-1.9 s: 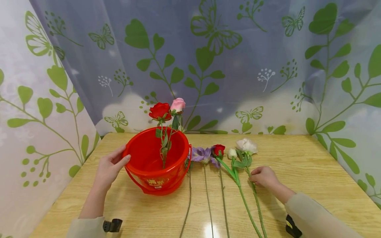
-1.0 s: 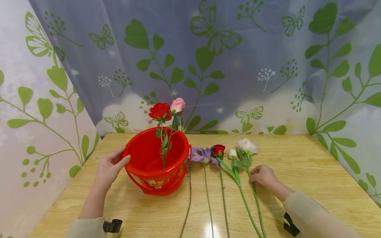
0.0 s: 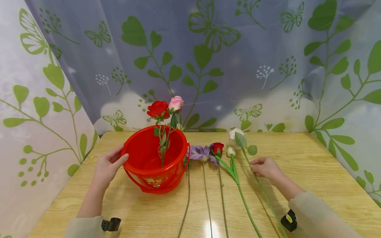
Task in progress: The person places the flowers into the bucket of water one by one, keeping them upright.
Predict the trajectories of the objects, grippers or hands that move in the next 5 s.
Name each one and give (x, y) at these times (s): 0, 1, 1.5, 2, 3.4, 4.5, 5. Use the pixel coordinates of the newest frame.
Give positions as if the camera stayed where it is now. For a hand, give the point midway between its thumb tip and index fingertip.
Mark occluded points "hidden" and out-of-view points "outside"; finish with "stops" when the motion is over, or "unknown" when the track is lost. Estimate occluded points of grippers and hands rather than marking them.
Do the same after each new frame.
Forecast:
white rose with leafy stem: (249, 165) (244, 150) (240, 140) (231, 131) (207, 121) (199, 122) (192, 129)
right hand: (248, 164) (241, 152) (237, 143) (229, 136) (211, 114) (202, 118) (193, 127)

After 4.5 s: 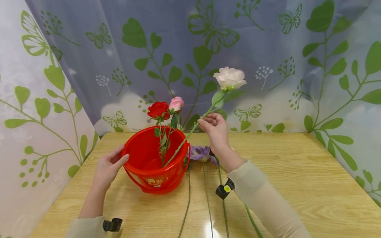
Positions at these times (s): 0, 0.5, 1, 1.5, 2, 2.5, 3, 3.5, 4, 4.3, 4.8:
white rose with leafy stem: (199, 122) (193, 129) (190, 132) (188, 134) (185, 136) (181, 135) (175, 134) stops
right hand: (202, 118) (193, 127) (189, 131) (188, 133) (186, 134) (184, 135) (188, 138) (196, 144) (209, 150) (216, 156) (229, 164)

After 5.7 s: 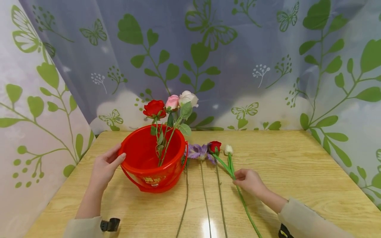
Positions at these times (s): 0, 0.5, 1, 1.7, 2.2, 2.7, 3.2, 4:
white tulip with green stem: (237, 185) (237, 184) (236, 184) (237, 186) (238, 184) (238, 173) (234, 162) (224, 144)
right hand: (232, 176) (234, 181) (234, 186) (236, 186) (237, 182) (235, 170) (232, 160) (221, 144)

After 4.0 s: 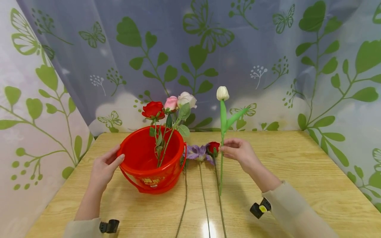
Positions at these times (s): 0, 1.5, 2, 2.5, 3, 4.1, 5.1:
white tulip with green stem: (222, 145) (198, 111) (188, 115) (181, 130) (177, 134) (171, 137) (166, 138)
right hand: (220, 145) (198, 111) (189, 114) (181, 127) (177, 133) (172, 137) (184, 139)

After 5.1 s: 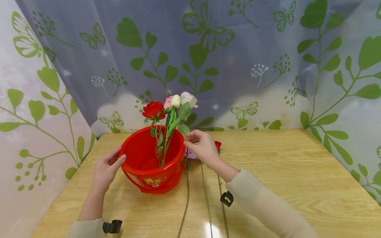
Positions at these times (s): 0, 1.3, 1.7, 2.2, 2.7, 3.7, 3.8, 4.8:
red rose with bare stem: (220, 185) (220, 185) (220, 185) (219, 184) (218, 183) (218, 173) (218, 171) (211, 153)
right hand: (185, 139) (216, 161) (217, 165) (216, 165) (214, 167) (218, 155) (219, 152) (215, 130)

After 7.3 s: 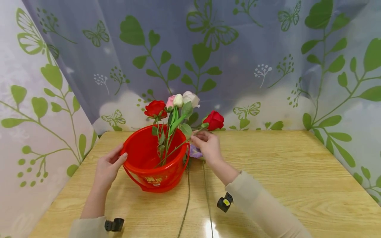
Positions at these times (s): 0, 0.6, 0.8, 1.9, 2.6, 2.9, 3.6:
right hand: (192, 136) (189, 139) (189, 139) (202, 156) (203, 166) (204, 169) (205, 173)

